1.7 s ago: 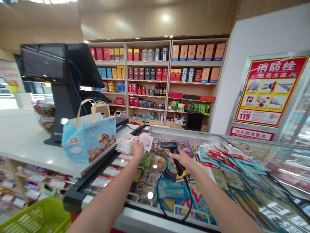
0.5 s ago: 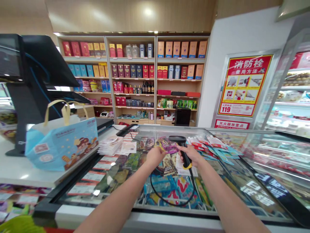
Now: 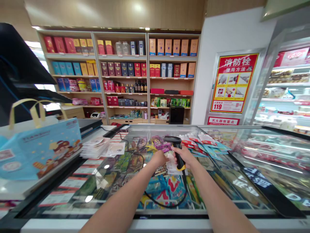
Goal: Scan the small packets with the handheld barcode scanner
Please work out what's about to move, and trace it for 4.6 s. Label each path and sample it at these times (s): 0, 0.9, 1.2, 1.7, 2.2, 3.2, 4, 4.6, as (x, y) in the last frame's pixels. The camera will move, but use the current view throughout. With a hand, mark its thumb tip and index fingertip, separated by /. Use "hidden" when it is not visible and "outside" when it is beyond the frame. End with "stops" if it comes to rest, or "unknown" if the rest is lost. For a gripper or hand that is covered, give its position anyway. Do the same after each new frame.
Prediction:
black and yellow barcode scanner: (177, 150) (174, 153) (174, 154) (161, 153) (124, 156) (154, 151) (176, 151) (173, 155)
small white packet: (170, 159) (158, 143) (155, 139) (142, 137) (132, 142) (113, 150) stops
small white packet: (174, 168) (174, 168) (174, 168) (174, 168) (174, 168) (174, 168) (157, 142) (158, 140)
right hand: (170, 148)/(174, 151) (167, 151)/(172, 153) (166, 153)/(172, 157) (154, 152)/(159, 155) (116, 156)/(119, 156) (147, 149)/(151, 153) (169, 149)/(173, 152) (166, 155)/(170, 156)

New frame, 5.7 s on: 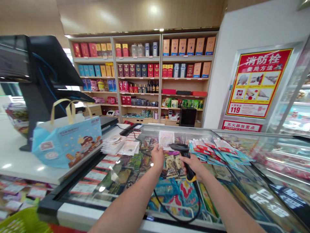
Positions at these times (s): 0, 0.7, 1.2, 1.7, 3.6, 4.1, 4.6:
black and yellow barcode scanner: (186, 159) (140, 153) (141, 153) (166, 153) (228, 143) (221, 146) (221, 149)
small white packet: (167, 140) (125, 147) (124, 149) (128, 147) stops
left hand: (162, 147)/(163, 142) (126, 151)/(127, 147) (120, 152)/(119, 152) (136, 152)/(139, 155) (199, 131)/(198, 132) (200, 144)/(198, 143) (206, 153)/(196, 149)
right hand: (177, 157)/(182, 160) (132, 153)/(137, 153) (134, 152)/(138, 153) (158, 150)/(163, 153) (227, 139)/(217, 141) (218, 141)/(213, 145) (215, 146)/(215, 147)

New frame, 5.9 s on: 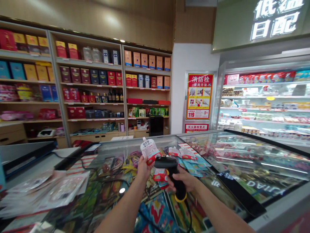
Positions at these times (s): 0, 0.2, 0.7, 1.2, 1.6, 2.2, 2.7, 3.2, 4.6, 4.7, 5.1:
black and yellow barcode scanner: (173, 175) (173, 179) (170, 167) (176, 162) (173, 171) (174, 173) (173, 175) (127, 189) (67, 216) (78, 207) (146, 168)
red and white spout pouch: (150, 151) (148, 155) (149, 150) (155, 153) (144, 156) (147, 154) (145, 155) (85, 185) outside outside outside
left hand: (148, 157)/(147, 153) (146, 161)/(145, 158) (146, 154)/(145, 150) (149, 153)/(149, 151) (140, 157)/(140, 152) (143, 157)/(143, 153) (141, 156)/(141, 154) (78, 189)/(83, 180) outside outside (126, 182)/(125, 184)
right hand: (174, 177)/(168, 176) (172, 184)/(168, 181) (167, 166)/(166, 167) (172, 161)/(172, 160) (167, 173)/(169, 171) (168, 175)/(171, 173) (167, 176)/(169, 174) (118, 193)/(123, 190) outside/(59, 225) (56, 224)/(70, 215) (137, 172)/(142, 169)

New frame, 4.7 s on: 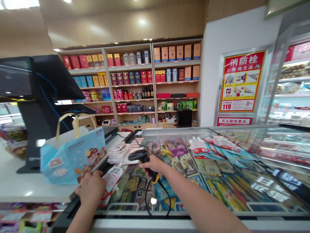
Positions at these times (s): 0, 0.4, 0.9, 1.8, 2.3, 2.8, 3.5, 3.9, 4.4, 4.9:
black and yellow barcode scanner: (145, 162) (187, 146) (208, 143) (201, 152) (200, 154) (198, 155) (147, 166) (139, 170) (145, 168) (173, 157)
red and white spout pouch: (198, 147) (198, 147) (196, 146) (172, 138) (176, 139) (175, 140) (112, 169) (109, 179) (104, 180) (103, 178)
left hand: (98, 177)/(102, 174) (169, 156)/(169, 157) (193, 147)/(191, 147) (168, 140)/(168, 139) (171, 140)/(172, 140) (171, 140)/(171, 140) (108, 167)/(109, 166) (109, 179)/(110, 169) (114, 178)/(115, 174) (114, 173)/(115, 169)
right hand: (137, 168)/(142, 166) (180, 148)/(183, 147) (202, 142)/(203, 144) (195, 152)/(196, 153) (193, 155)/(198, 156) (191, 155)/(196, 159) (141, 171)/(144, 167) (131, 177)/(137, 172) (139, 173)/(143, 169) (168, 160)/(170, 157)

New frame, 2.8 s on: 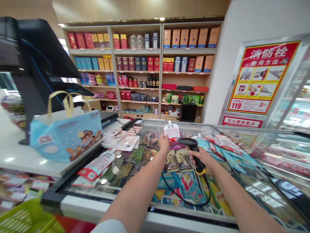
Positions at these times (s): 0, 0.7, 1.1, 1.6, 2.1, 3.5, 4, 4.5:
black and yellow barcode scanner: (194, 153) (138, 156) (129, 159) (136, 158) (166, 151) (211, 143) (211, 145) (201, 152)
red and white spout pouch: (172, 133) (103, 154) (99, 163) (94, 164) (93, 161) (91, 159) stops
blue and white spout pouch: hidden hidden hidden hidden (197, 147) (200, 142) (199, 141) (178, 135)
left hand: (168, 133)/(169, 133) (100, 151)/(101, 150) (100, 163)/(102, 153) (105, 162)/(107, 159) (106, 158)/(108, 154) (195, 137)/(189, 137) (190, 137)/(189, 138) (168, 136)/(169, 136)
right hand: (187, 151)/(191, 155) (130, 161)/(135, 156) (120, 165)/(127, 160) (128, 162)/(133, 158) (160, 153)/(163, 150) (203, 142)/(205, 142) (203, 142)/(205, 142) (194, 152)/(197, 153)

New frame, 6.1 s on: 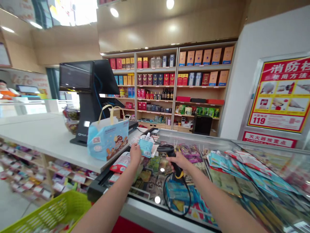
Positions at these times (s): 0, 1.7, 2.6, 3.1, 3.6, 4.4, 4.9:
black and yellow barcode scanner: (172, 158) (231, 161) (227, 163) (227, 164) (220, 164) (158, 161) (156, 163)
blue and white spout pouch: (145, 146) (139, 163) (139, 163) (139, 163) (139, 163) hidden hidden
blue and white spout pouch: (218, 159) (223, 157) (205, 141) (206, 141) (200, 142) (164, 154) (135, 164)
left hand: (138, 146)/(140, 145) (212, 153)/(210, 159) (196, 144)/(196, 142) (195, 145)/(196, 143) (190, 146)/(190, 145) unknown
right hand: (165, 160)/(169, 158) (224, 158)/(226, 159) (219, 160)/(221, 162) (219, 161)/(222, 163) (213, 161)/(215, 164) (153, 164)/(156, 162) (149, 167)/(154, 164)

